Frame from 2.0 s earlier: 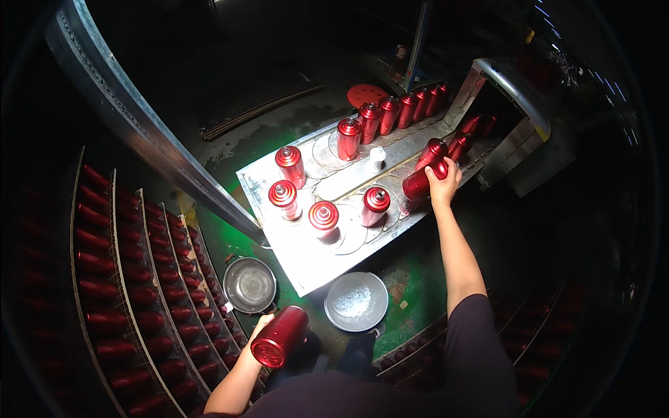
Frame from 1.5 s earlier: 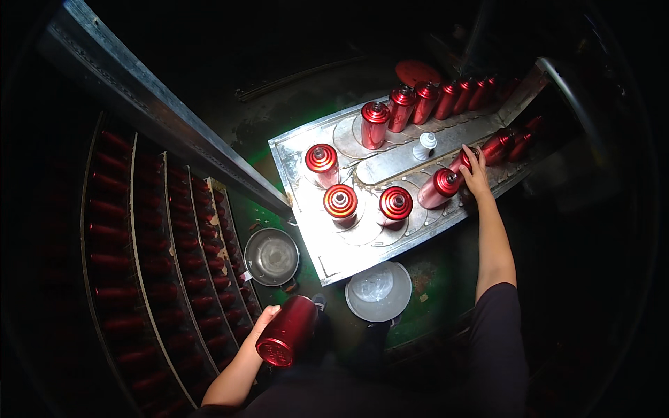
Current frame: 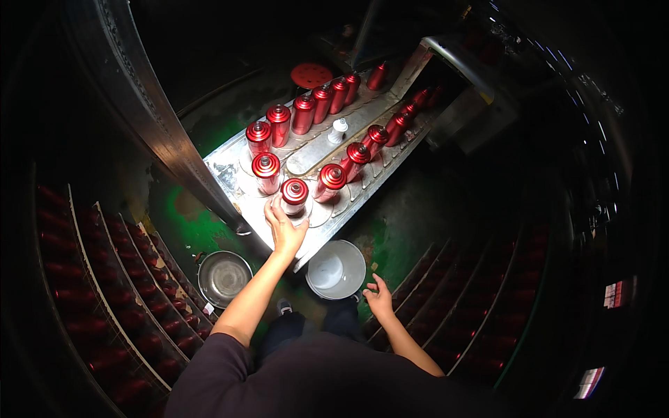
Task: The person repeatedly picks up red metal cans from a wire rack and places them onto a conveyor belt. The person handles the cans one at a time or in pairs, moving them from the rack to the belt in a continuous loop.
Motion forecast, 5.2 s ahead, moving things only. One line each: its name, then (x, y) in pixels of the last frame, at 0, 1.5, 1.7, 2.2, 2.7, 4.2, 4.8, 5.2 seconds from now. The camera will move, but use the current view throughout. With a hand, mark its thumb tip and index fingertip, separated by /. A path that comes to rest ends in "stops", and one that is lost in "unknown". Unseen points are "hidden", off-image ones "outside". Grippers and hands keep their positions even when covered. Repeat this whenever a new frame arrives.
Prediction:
red metal can: hidden hidden hidden hidden hidden (162, 309) (199, 326) (205, 327)
red metal can: hidden hidden hidden hidden hidden (349, 286) (282, 227) (286, 201)
right hand: (363, 292)/(373, 275) (93, 353)/(56, 318) unknown

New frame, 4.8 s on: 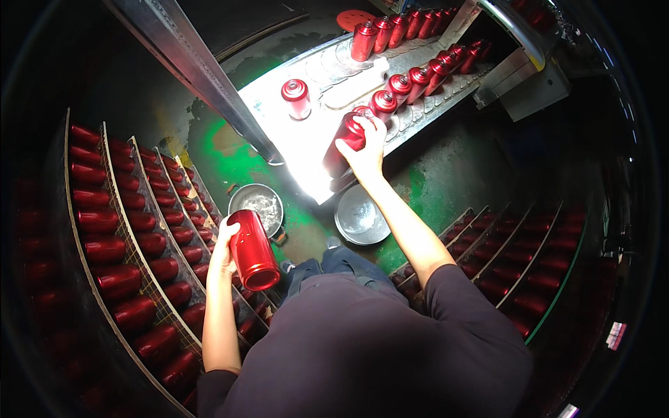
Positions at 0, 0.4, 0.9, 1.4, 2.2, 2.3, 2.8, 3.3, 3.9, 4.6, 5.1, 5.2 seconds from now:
red metal can: (252, 249) (259, 249) (298, 199) (327, 112) (344, 133) (344, 133) hidden hidden hidden hidden hidden hidden
red metal can: (347, 142) (348, 119) (370, 119) (397, 100) (397, 100) hidden hidden hidden hidden hidden hidden hidden
red metal can: outside outside outside outside outside outside outside outside outside (169, 300) (214, 239) (213, 237)
red metal can: outside outside outside outside outside outside outside outside outside (284, 239) (405, 224) (409, 222)
left hand: (235, 224)/(238, 214) (249, 235)/(224, 212) (301, 191)/(261, 156) (333, 126)/(317, 95) (264, 168)/(264, 134) (191, 193)/(185, 158) unknown
right hand: (340, 144)/(359, 119) (336, 127)/(347, 107) (359, 134)/(363, 115) (397, 210)/(414, 190) (319, 188)/(315, 166) (275, 196)/(266, 174) (83, 317)/(53, 301) unknown

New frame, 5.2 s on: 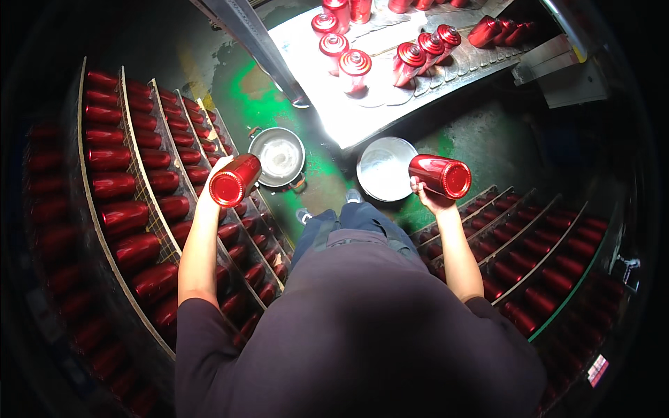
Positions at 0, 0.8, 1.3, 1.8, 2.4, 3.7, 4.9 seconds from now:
red metal can: (235, 180) (233, 184) (275, 149) (292, 56) (337, 59) (439, 36) (439, 36)
red metal can: (440, 176) (440, 160) (454, 165) (461, 187) (467, 209) (435, 112) (332, 26)
left hand: (241, 163)/(249, 165) (233, 158)/(246, 164) (256, 108)/(289, 118) (301, 36)/(270, 7) (348, 61)/(334, 36) (446, 126)/(468, 58) (342, 35)/(330, 11)
right hand: (446, 168)/(416, 169) (447, 151)/(420, 150) (468, 143)/(438, 142) (483, 168)/(452, 160) (494, 192)/(464, 178) (439, 104)/(488, 67) (456, 196)/(473, 189)

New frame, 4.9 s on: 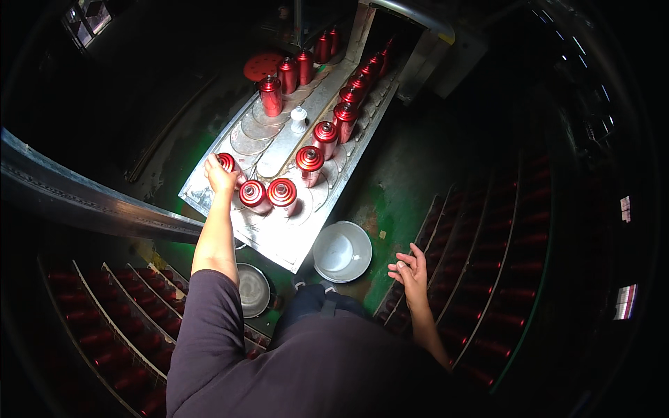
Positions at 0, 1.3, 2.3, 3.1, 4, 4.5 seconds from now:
red metal can: hidden hidden hidden hidden (205, 330) (213, 319)
red metal can: hidden hidden hidden outside (379, 259) (371, 244)
left hand: (236, 172)/(216, 155) outside/(85, 416) unknown
right hand: (399, 263)/(411, 244) (182, 355)/(159, 344) unknown

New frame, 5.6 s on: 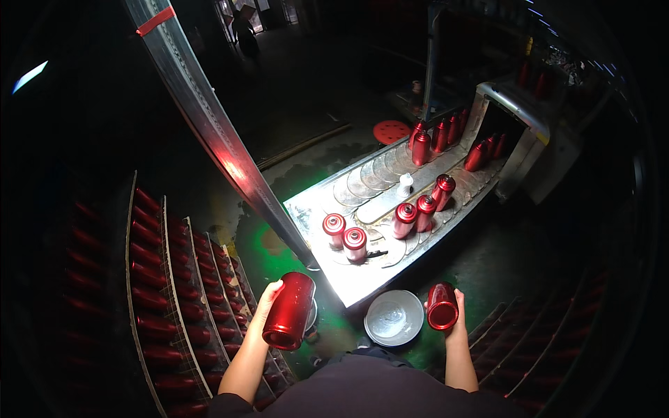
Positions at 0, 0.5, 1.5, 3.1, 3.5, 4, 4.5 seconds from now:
red metal can: (289, 310) (331, 280) (351, 238) hidden hidden hidden hidden
red metal can: (442, 306) (442, 293) (388, 239) hidden hidden hidden hidden
left hand: (280, 283)/(301, 282) (328, 263)/(312, 234) (360, 246)/(349, 225) (108, 395)/(94, 385) unknown
right hand: (459, 289)/(439, 290) (461, 278)/(468, 259) (378, 243)/(386, 227) (116, 345)/(89, 331) (94, 394)/(72, 390) unknown

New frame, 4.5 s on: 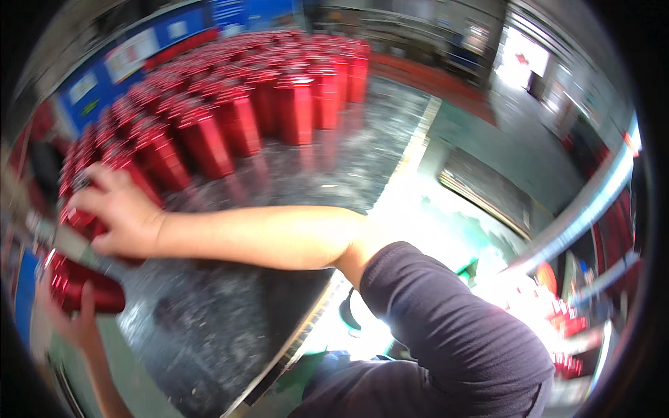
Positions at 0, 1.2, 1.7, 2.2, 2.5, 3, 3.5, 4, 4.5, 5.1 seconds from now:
red metal can: (85, 286) (437, 322) (448, 325) (495, 337) (521, 331) (519, 351) (536, 355) hidden hidden hidden
red metal can: (100, 223) outside (459, 414) (466, 416) outside (497, 416) (570, 310) (523, 279) (500, 287) hidden
left hand: (78, 281)/(46, 264) (432, 303)/(432, 319) (433, 310)/(433, 318) (482, 323)/(487, 291) (502, 333)/(510, 311) (481, 363)/(492, 346) (438, 373)/(441, 355) (380, 371)/(376, 357) (380, 364)/(377, 351) (408, 358)/(409, 344)
right hand: (101, 242)/(79, 207) (460, 411)/(457, 405) (471, 412)/(461, 401) (486, 413)/(481, 406) outside/(494, 414) (523, 415)/(527, 407) (576, 307)/(589, 300) (523, 273)/(534, 264) (502, 284)/(504, 272) (511, 299)/(514, 282)

